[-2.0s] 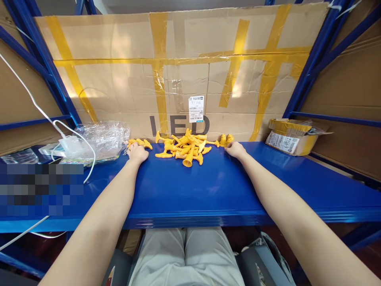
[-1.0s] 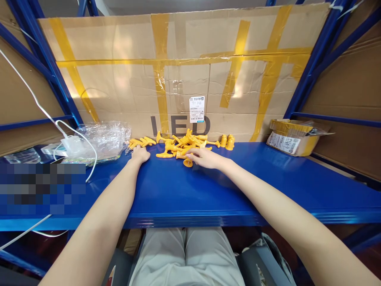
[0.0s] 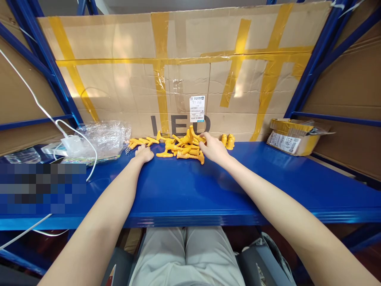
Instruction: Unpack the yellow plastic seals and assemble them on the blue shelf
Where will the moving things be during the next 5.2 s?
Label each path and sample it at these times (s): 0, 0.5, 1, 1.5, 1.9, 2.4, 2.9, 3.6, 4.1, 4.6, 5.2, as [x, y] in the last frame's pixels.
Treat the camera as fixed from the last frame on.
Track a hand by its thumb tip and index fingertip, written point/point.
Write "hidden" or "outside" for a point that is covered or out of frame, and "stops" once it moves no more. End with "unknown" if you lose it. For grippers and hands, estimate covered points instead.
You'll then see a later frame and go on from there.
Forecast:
yellow T-handle corkscrew: [192, 133] [185, 134] [180, 138] [177, 142] [177, 143] [177, 143] [149, 131] [137, 143] [137, 142] hidden hidden
yellow plastic corkscrew sheath: [201, 140] [197, 140] [191, 138] [190, 141] [191, 143] [195, 143] [201, 141] [201, 141] [231, 128] [241, 146] [236, 144]
left hand: [152, 152]/[150, 148] [152, 147]/[151, 142] [181, 142]/[184, 136] [179, 144]/[179, 138] [179, 145]/[179, 139] [180, 146]/[179, 140] [150, 141]/[153, 133] [144, 149]/[146, 145] [147, 150]/[144, 144] [147, 147]/[147, 148] [147, 150]/[149, 150]
right hand: [201, 142]/[200, 137] [198, 144]/[196, 137] [202, 141]/[191, 134] [194, 144]/[192, 138] [194, 146]/[192, 139] [198, 145]/[195, 143] [201, 143]/[198, 140] [201, 143]/[196, 140] [226, 128]/[229, 127] [238, 144]/[241, 144] [235, 148]/[234, 147]

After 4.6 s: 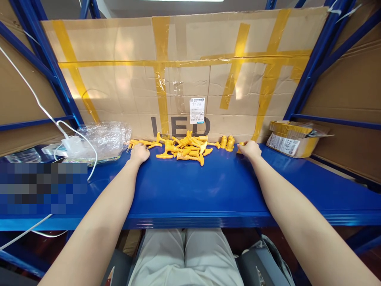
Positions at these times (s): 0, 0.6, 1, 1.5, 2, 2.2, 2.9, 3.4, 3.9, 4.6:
yellow T-handle corkscrew: hidden hidden hidden hidden [170, 132] [170, 129] [174, 136] [174, 141] [177, 144] [177, 145]
yellow plastic corkscrew sheath: hidden hidden hidden hidden [177, 142] [188, 140] [191, 138] [192, 141] [191, 143] [195, 144]
left hand: [147, 148]/[147, 149] [147, 151]/[148, 151] [170, 145]/[172, 144] [182, 159]/[184, 151] [172, 134]/[171, 134] [172, 127]/[169, 131] [175, 141]/[177, 126] [175, 145]/[178, 134] [179, 147]/[181, 138] [179, 149]/[181, 140]
right hand: [238, 146]/[241, 146] [235, 150]/[234, 149] [228, 136]/[226, 134] [193, 152]/[189, 153] [195, 157]/[192, 160] [193, 150]/[193, 144] [196, 140]/[193, 132] [197, 145]/[191, 139] [199, 145]/[192, 141] [202, 145]/[196, 143]

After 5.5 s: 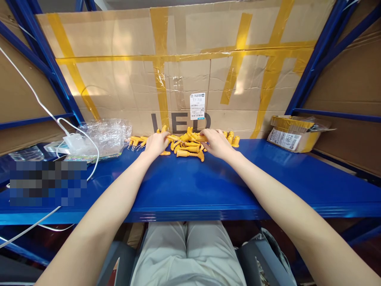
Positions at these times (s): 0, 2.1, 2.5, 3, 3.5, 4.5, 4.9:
yellow T-handle corkscrew: [164, 130] [142, 140] [142, 140] hidden hidden hidden hidden
yellow plastic corkscrew sheath: [202, 138] [236, 144] stops
yellow T-handle corkscrew: [201, 156] [201, 156] [201, 156] [201, 156] [201, 155] [182, 128] [181, 137]
yellow plastic corkscrew sheath: [184, 153] [184, 153] [184, 153] [184, 153] [188, 155] [198, 137] [196, 138]
left hand: [165, 139]/[168, 136] [149, 148]/[148, 142] [150, 148]/[150, 144] [165, 140]/[169, 140] [187, 157]/[189, 154] [181, 130]/[177, 123] [183, 143]/[184, 132]
right hand: [205, 141]/[199, 138] [236, 144]/[239, 139] [212, 144]/[211, 140] [202, 146]/[200, 138] [203, 146]/[201, 140] [198, 141]/[197, 137] [201, 142]/[198, 138]

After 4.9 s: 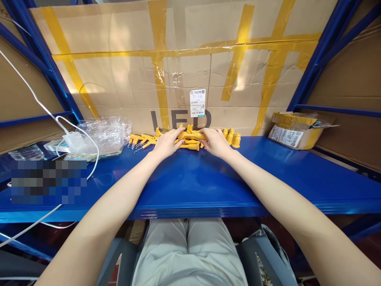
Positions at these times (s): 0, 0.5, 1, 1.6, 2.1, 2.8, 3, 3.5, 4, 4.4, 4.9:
yellow T-handle corkscrew: [181, 135] [180, 138] [180, 139] [178, 139] [158, 134] [143, 130] [142, 131] [145, 138] hidden hidden hidden
yellow plastic corkscrew sheath: [196, 136] [196, 139] [197, 138] [201, 138] [221, 132] [232, 136] [233, 136] [240, 142] stops
left hand: [183, 140]/[184, 129] [182, 142]/[184, 132] [182, 143]/[184, 133] [179, 142]/[182, 135] [160, 143]/[160, 140] [145, 139]/[148, 133] [145, 139]/[148, 135] [150, 144]/[150, 140] [150, 146]/[152, 141] [150, 140]/[152, 141] [151, 144]/[153, 141]
right hand: [201, 139]/[198, 135] [199, 140]/[196, 137] [198, 141]/[197, 138] [200, 140]/[200, 138] [216, 133]/[219, 132] [230, 141]/[232, 139] [230, 142]/[231, 138] [205, 141]/[202, 138] [194, 152]/[193, 148] [195, 153]/[192, 149] [198, 147]/[195, 142]

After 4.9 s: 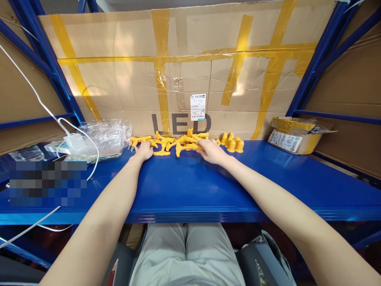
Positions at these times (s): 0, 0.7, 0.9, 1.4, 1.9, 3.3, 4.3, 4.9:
yellow T-handle corkscrew: [179, 149] [180, 139] [180, 141] [179, 142] [179, 142] [142, 135] [145, 140] hidden
yellow plastic corkscrew sheath: [195, 147] [196, 139] [196, 141] [196, 143] [196, 142] [239, 149] stops
left hand: [152, 146]/[154, 143] [182, 141]/[182, 135] [183, 143]/[183, 138] [182, 144]/[182, 139] [182, 145]/[182, 140] [146, 145]/[147, 137] [150, 144]/[148, 141] [164, 153]/[160, 153]
right hand: [198, 150]/[195, 146] [198, 143]/[196, 138] [198, 144]/[197, 142] [197, 145]/[196, 141] [197, 145]/[195, 142] [242, 149]/[239, 148] [204, 149]/[202, 145] [202, 150]/[201, 147]

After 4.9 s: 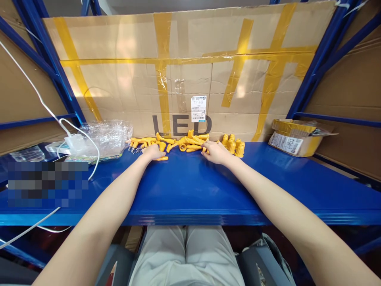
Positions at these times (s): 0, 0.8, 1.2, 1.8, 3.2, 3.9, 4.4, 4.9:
yellow T-handle corkscrew: [161, 157] [170, 137] [178, 143] [179, 146] [179, 147] [160, 132] [150, 144] [147, 143]
yellow plastic corkscrew sheath: [163, 146] [191, 146] [192, 144] [191, 147] [193, 148] [202, 148] [211, 141] [228, 142]
left hand: [164, 154]/[160, 154] [187, 148]/[185, 149] [181, 146]/[182, 138] [181, 149]/[181, 142] [182, 150]/[181, 143] [163, 143]/[165, 136] [152, 148]/[151, 140] [150, 146]/[150, 140]
right hand: [203, 152]/[201, 149] [196, 149]/[193, 145] [196, 147]/[195, 145] [195, 150]/[195, 148] [198, 151]/[194, 149] [202, 150]/[199, 147] [209, 144]/[210, 142] [225, 146]/[228, 146]

